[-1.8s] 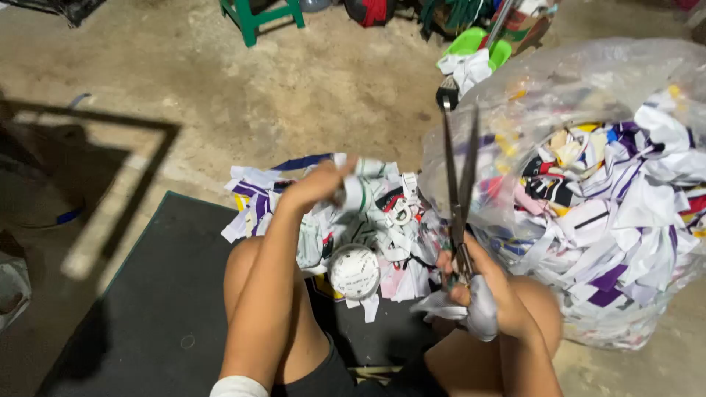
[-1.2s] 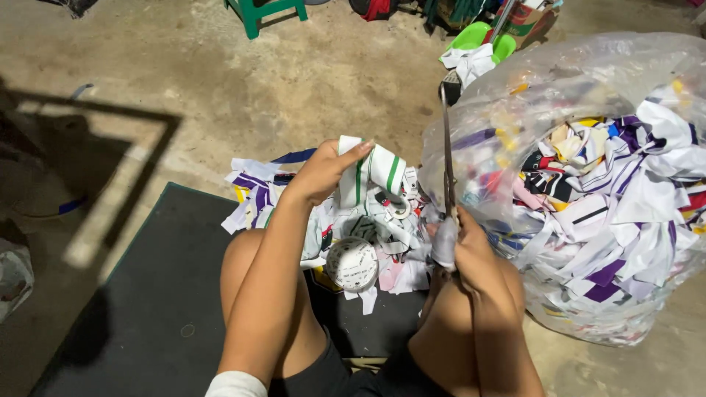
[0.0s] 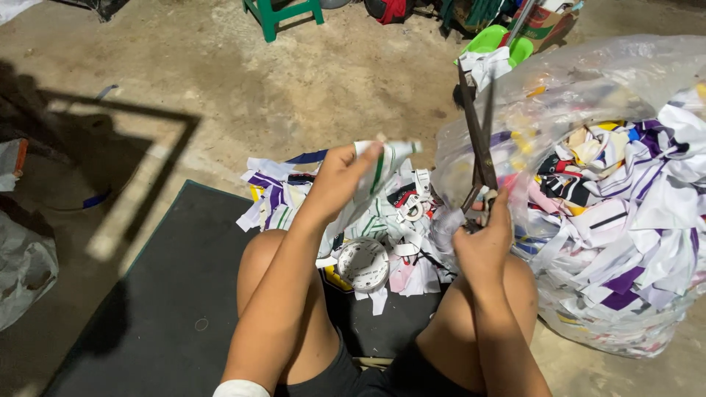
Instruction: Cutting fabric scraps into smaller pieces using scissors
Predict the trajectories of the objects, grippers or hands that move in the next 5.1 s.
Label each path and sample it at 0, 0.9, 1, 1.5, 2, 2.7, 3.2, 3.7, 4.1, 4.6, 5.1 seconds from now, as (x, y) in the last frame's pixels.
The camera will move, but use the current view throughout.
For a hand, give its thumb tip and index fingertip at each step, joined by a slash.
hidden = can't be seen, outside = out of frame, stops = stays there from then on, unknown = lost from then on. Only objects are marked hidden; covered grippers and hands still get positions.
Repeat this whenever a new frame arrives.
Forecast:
large metal scissors: (483, 174) (478, 180) (476, 180) (457, 201) (447, 218) (453, 214) (472, 220) (472, 232) (453, 226) (473, 232) (472, 190)
white fabric scrap with green stripes: (377, 171) (379, 279) (379, 279) (379, 279) (364, 272) (371, 217) (366, 197) (398, 203) (370, 230) (381, 194) (358, 205)
left hand: (366, 154)/(374, 157) (456, 241)/(439, 229) (454, 244)/(440, 228) (439, 265)/(436, 248) (358, 267)/(362, 241) (367, 160)/(368, 140) (361, 161)/(356, 150) (407, 185)/(400, 176) (353, 179)/(361, 183) (384, 179)/(378, 169) (361, 175)/(359, 175)
right hand: (458, 224)/(503, 189) (451, 221)/(481, 197) (449, 220)/(480, 194) (439, 244)/(447, 209) (443, 260)/(439, 241) (461, 216)/(454, 211) (479, 225)/(473, 218) (487, 241)/(479, 237) (460, 231)/(453, 231) (479, 233)/(474, 226) (455, 215)/(454, 206)

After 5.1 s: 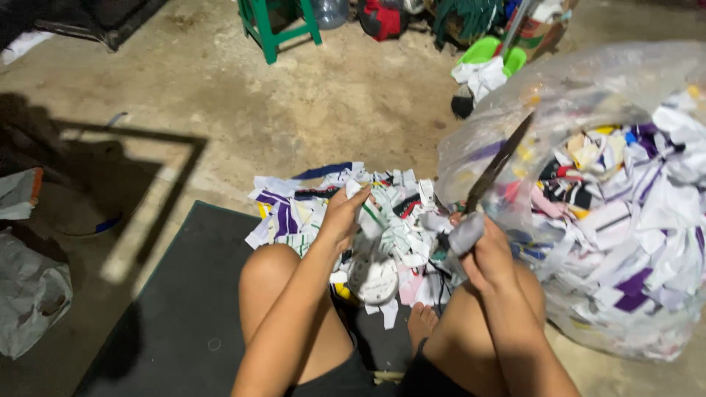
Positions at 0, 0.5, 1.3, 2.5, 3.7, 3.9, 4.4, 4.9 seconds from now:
large metal scissors: (477, 196) (437, 212) (419, 257) (406, 259) (414, 248) stops
white fabric scrap with green stripes: (366, 215) (370, 217) (380, 199) (346, 170) (364, 163) stops
left hand: (369, 186)/(366, 187) (375, 200)/(369, 195) (377, 176)/(374, 174) (342, 155)/(344, 156) (375, 181)/(368, 156) (379, 188)/(374, 161) (382, 194)/(378, 167) (381, 198)/(375, 168)
right hand: (462, 221)/(460, 212) (414, 270)/(418, 234) (429, 331)/(402, 282) (426, 315)/(401, 286) (422, 314)/(410, 275) (421, 313)/(410, 273) (423, 311)/(411, 272) (428, 313)/(411, 274)

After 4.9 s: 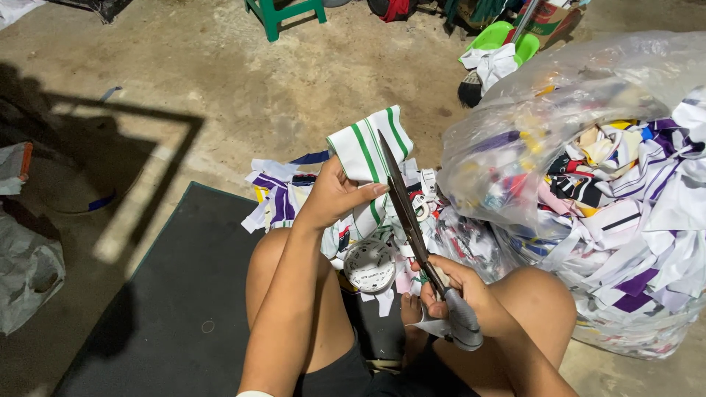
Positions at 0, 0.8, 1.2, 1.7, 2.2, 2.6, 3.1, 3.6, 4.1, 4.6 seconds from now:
right hand: (428, 312)/(411, 269) (418, 307)/(413, 268) (420, 303)/(413, 269) (423, 303)/(417, 269) (423, 302)/(418, 270) (423, 302)/(419, 271) (421, 300)/(415, 273) stops

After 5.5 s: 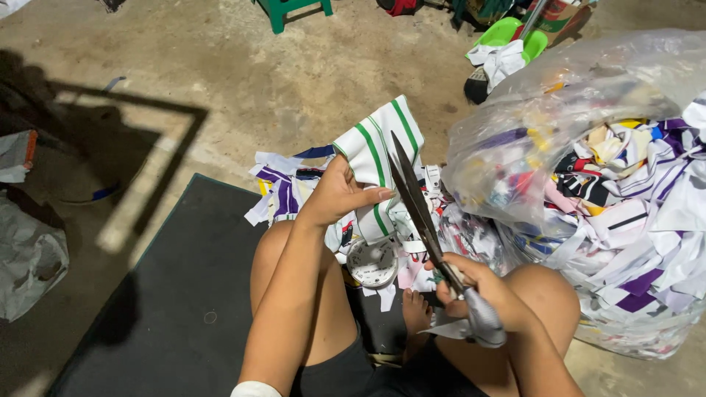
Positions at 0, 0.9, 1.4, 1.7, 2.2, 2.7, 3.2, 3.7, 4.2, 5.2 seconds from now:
large metal scissors: (429, 238) (477, 225) (474, 224) (464, 223) (465, 223) (466, 232) (493, 221) (470, 219) (465, 225) (523, 200)
white fabric scrap with green stripes: (376, 150) (368, 168) (355, 187) (370, 179) (382, 175) (391, 184) (396, 177) (392, 220) (350, 247) (352, 201)
left hand: (389, 193)/(378, 135) (369, 149)/(371, 157) (361, 153)/(351, 159) (369, 163)/(366, 164) (386, 163)/(379, 169) (388, 166)/(390, 165) (395, 165)/(367, 176) (387, 200)/(395, 194) (332, 247)/(323, 238) (338, 177)/(335, 192)
right hand: (442, 312)/(432, 272) (475, 254)/(476, 257) (472, 240)/(480, 254) (455, 232)/(467, 251) (460, 240)/(455, 249) (459, 260)/(451, 248) (480, 243)/(478, 230) (451, 250)/(457, 236) (444, 247)/(467, 233) (479, 213)/(509, 207)

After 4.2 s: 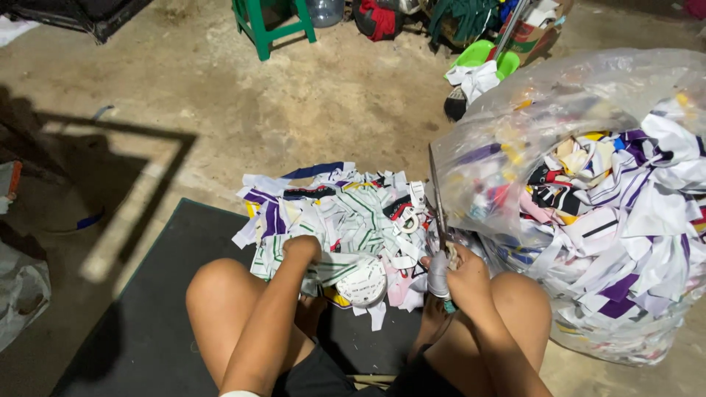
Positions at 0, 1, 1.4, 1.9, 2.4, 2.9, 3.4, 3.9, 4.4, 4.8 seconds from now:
large metal scissors: (442, 237) (495, 210) (437, 221) (437, 218) (453, 231) (446, 270) (427, 287) (416, 279) stops
white fabric scrap with green stripes: (336, 265) (330, 218) (327, 263) (324, 277) (397, 207) (354, 154) (338, 161) (333, 160) (351, 172) (352, 176)
left hand: (318, 265)/(310, 256) (315, 195)/(314, 210) (329, 252)/(338, 243) (346, 266)/(332, 258) (372, 173)/(384, 178) (353, 157)/(344, 131) (356, 187)/(330, 138) (353, 191)/(316, 132) (357, 187)/(345, 148) (366, 196)/(346, 144)
right hand: (423, 259)/(446, 245) (454, 224)/(483, 218) (437, 251)/(439, 224) (447, 250)/(449, 227) (451, 290)/(445, 246) (470, 309)/(433, 276) (455, 336)/(428, 295) (434, 340)/(426, 289) (426, 323)/(404, 289) (442, 322)/(428, 290)

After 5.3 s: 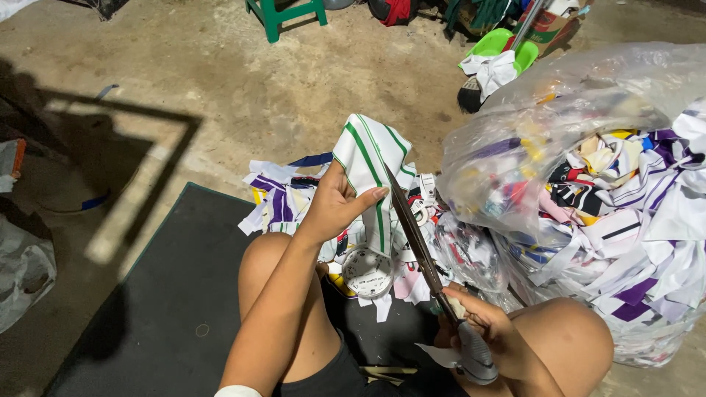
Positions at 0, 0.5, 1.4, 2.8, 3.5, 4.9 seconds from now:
left hand: (383, 189)/(369, 144) (380, 190)/(370, 146) (379, 191)/(370, 149) (375, 180)/(373, 146) (380, 182)/(376, 148) (382, 189)/(376, 158)

